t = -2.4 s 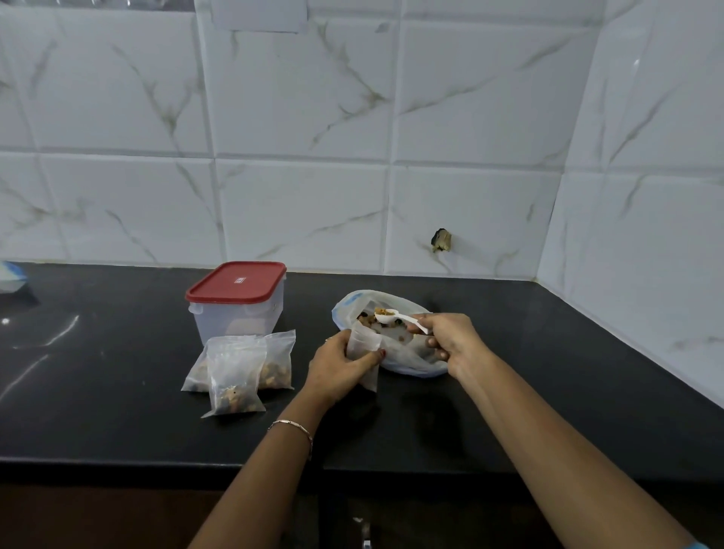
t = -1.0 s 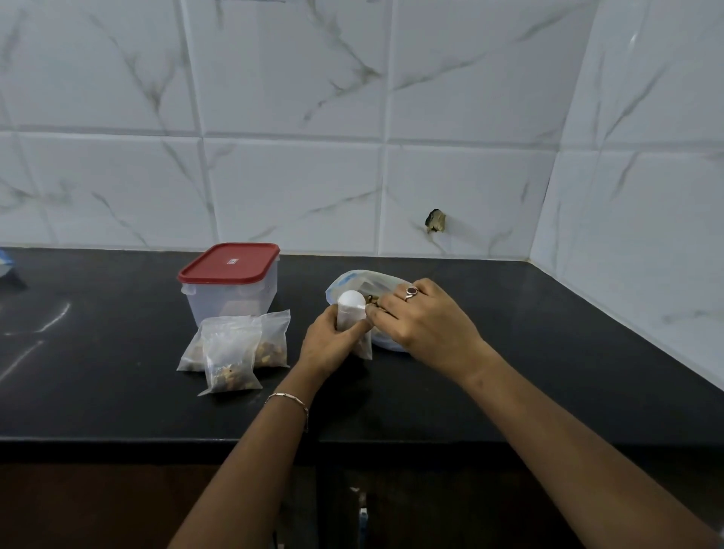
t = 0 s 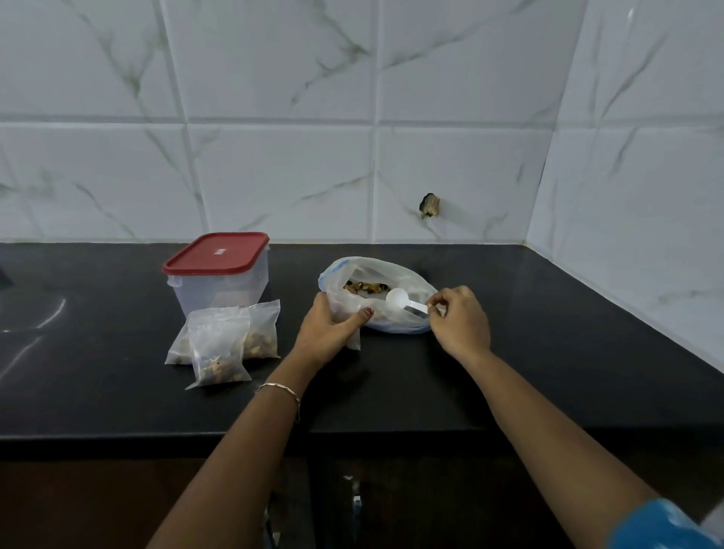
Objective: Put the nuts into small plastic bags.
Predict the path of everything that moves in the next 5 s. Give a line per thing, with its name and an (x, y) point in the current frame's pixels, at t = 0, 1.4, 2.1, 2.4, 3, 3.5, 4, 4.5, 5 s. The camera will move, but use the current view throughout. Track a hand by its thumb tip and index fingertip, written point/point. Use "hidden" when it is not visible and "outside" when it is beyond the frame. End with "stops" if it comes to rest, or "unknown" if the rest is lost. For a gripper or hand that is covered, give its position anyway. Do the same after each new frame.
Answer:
white plastic spoon: (409, 303) (382, 351) (382, 351) (382, 351) (382, 351) (382, 351) (382, 351) (382, 351) (402, 310)
small clear bag of nuts: (348, 320) (338, 351) (343, 345) (336, 349) (338, 352) (334, 356) (281, 348) (265, 357) (279, 354)
left hand: (370, 307)/(343, 292) (334, 323)/(335, 318) (324, 316)/(326, 314) (322, 317)/(327, 314) (340, 328)/(343, 325) (335, 326)/(336, 326) (266, 307)/(278, 316) (251, 325)/(240, 309) (383, 342)/(369, 294)
right hand: (432, 308)/(429, 304) (363, 321)/(365, 323) (373, 311)/(371, 315) (361, 315)/(360, 316) (351, 320)/(347, 321) (348, 325)/(359, 333) (309, 305)/(313, 317) (335, 296)/(338, 298) (415, 309)/(421, 306)

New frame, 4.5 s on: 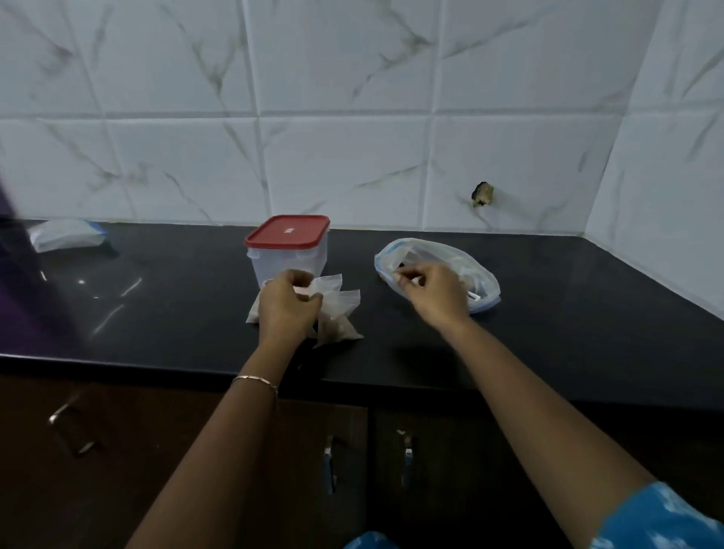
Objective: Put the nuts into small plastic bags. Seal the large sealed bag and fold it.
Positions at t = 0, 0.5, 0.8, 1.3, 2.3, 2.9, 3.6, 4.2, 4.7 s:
white plastic spoon: (472, 295) (462, 280) (475, 261) (581, 304) hidden (572, 305) stops
large blue-zip bag of nuts: (439, 269) (439, 269) (439, 269) (439, 269) (445, 258) (452, 246) (457, 243) (453, 249) (452, 246)
left hand: (320, 293)/(311, 278) (437, 316)/(424, 273) (426, 307)/(408, 275) (420, 298)/(392, 272) (385, 254)/(395, 253) (397, 215)/(393, 216) (393, 209)/(392, 207) (376, 198)/(377, 186) (380, 202)/(376, 217)
right hand: (395, 271)/(396, 273) (467, 289)/(473, 287) (484, 277)/(484, 279) (598, 311)/(587, 321) (496, 253)/(488, 265) (518, 224)/(525, 224) (527, 204)/(527, 207) (545, 197)/(531, 189) (519, 198)/(530, 205)

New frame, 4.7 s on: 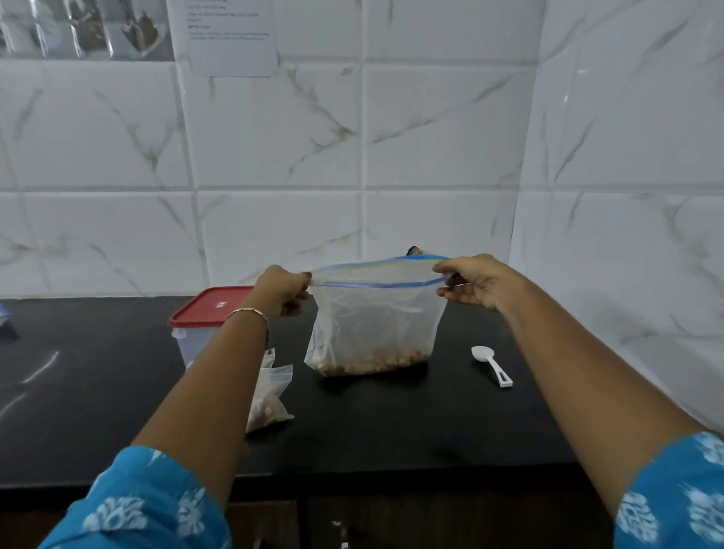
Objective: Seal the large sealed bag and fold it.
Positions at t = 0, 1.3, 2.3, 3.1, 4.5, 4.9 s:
large blue-zip bag of nuts: (373, 319) (375, 311) (373, 304) (379, 317) (377, 310) (374, 308)
left hand: (309, 276)/(305, 290) (322, 252)/(327, 255) (287, 241)/(304, 243) (314, 266)/(320, 245) (326, 222)/(294, 230) (311, 234)/(295, 222)
right hand: (431, 271)/(441, 276) (438, 254)/(443, 248) (451, 224)/(454, 225) (450, 241)/(444, 232) (441, 237)/(451, 236) (466, 225)/(463, 227)

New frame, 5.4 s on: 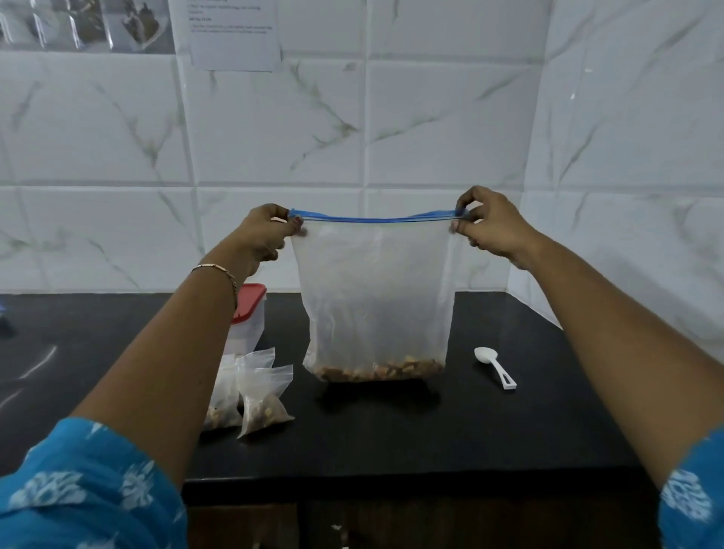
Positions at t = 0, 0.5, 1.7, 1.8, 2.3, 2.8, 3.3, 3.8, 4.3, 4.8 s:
large blue-zip bag of nuts: (377, 299) (375, 258) (388, 388) (388, 389) (393, 384) (393, 380) (394, 373) (387, 367) (391, 370) (392, 359)
left hand: (303, 218)/(296, 219) (305, 212)/(311, 204) (359, 403)/(372, 377) (374, 415)/(372, 386) (356, 383)/(352, 374) (374, 396)/(362, 384) (363, 352)/(358, 359) (362, 360)/(352, 355) (365, 356)/(362, 352) (371, 345)/(358, 349)
right hand: (452, 226)/(456, 213) (449, 198)/(450, 189) (442, 398)/(414, 372) (426, 408)/(414, 380) (431, 383)/(436, 373) (432, 394)/(421, 393) (425, 355)/(435, 363) (409, 358)/(424, 350) (423, 360)/(412, 357) (413, 350)/(414, 356)

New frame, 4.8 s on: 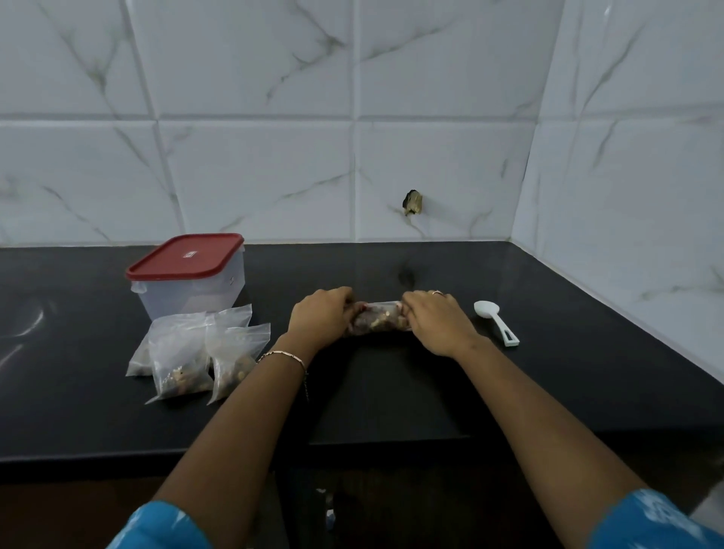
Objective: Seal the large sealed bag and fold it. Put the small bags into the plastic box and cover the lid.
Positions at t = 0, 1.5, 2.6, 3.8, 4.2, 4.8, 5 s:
large blue-zip bag of nuts: (380, 317) (350, 304) stops
clear plastic box: (191, 292) (191, 292) (327, 308) (445, 355) (445, 355) (447, 341) (444, 341)
red plastic lid: (188, 256) (188, 256) (330, 252) (455, 309) (455, 308) (475, 232) (578, 227)
left hand: (360, 300)/(346, 304) (193, 237)/(170, 222) (262, 234)/(275, 222) (411, 379)/(369, 290) (413, 376)/(375, 295) (425, 387)/(365, 286) (431, 388)/(368, 286)
right hand: (407, 305)/(408, 312) (277, 268)/(284, 239) (336, 288)/(348, 236) (379, 328)/(409, 329) (391, 328)/(395, 322) (470, 177)/(483, 181) (676, 135)/(652, 164)

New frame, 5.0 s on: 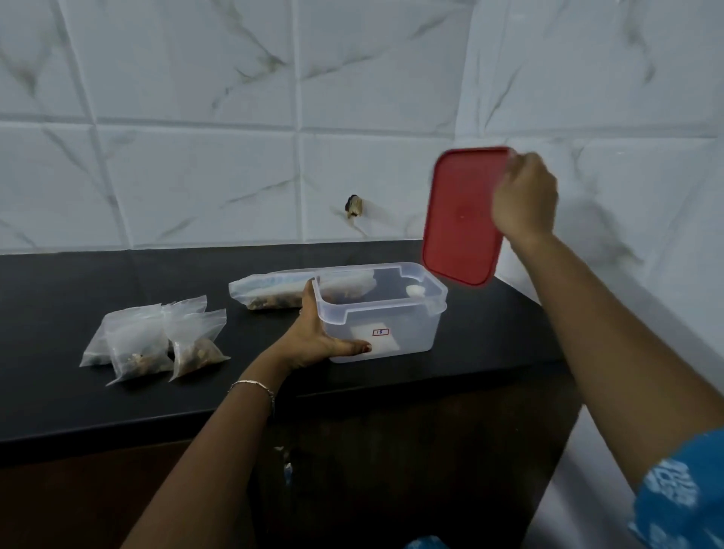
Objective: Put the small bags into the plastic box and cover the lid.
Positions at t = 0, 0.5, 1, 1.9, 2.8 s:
clear plastic box: (379, 312) (377, 314) (379, 315) (401, 311) (401, 311)
red plastic lid: (467, 215) (516, 310) (499, 316) (484, 303) (484, 303)
left hand: (369, 348)/(314, 273) (369, 349)/(313, 271) (368, 350)/(324, 272) (313, 320)/(302, 271) (303, 300)/(286, 282)
right hand: (520, 150)/(512, 170) (537, 323)/(592, 326) (502, 330)/(517, 327) (433, 234)/(426, 230) (328, 303)/(327, 282)

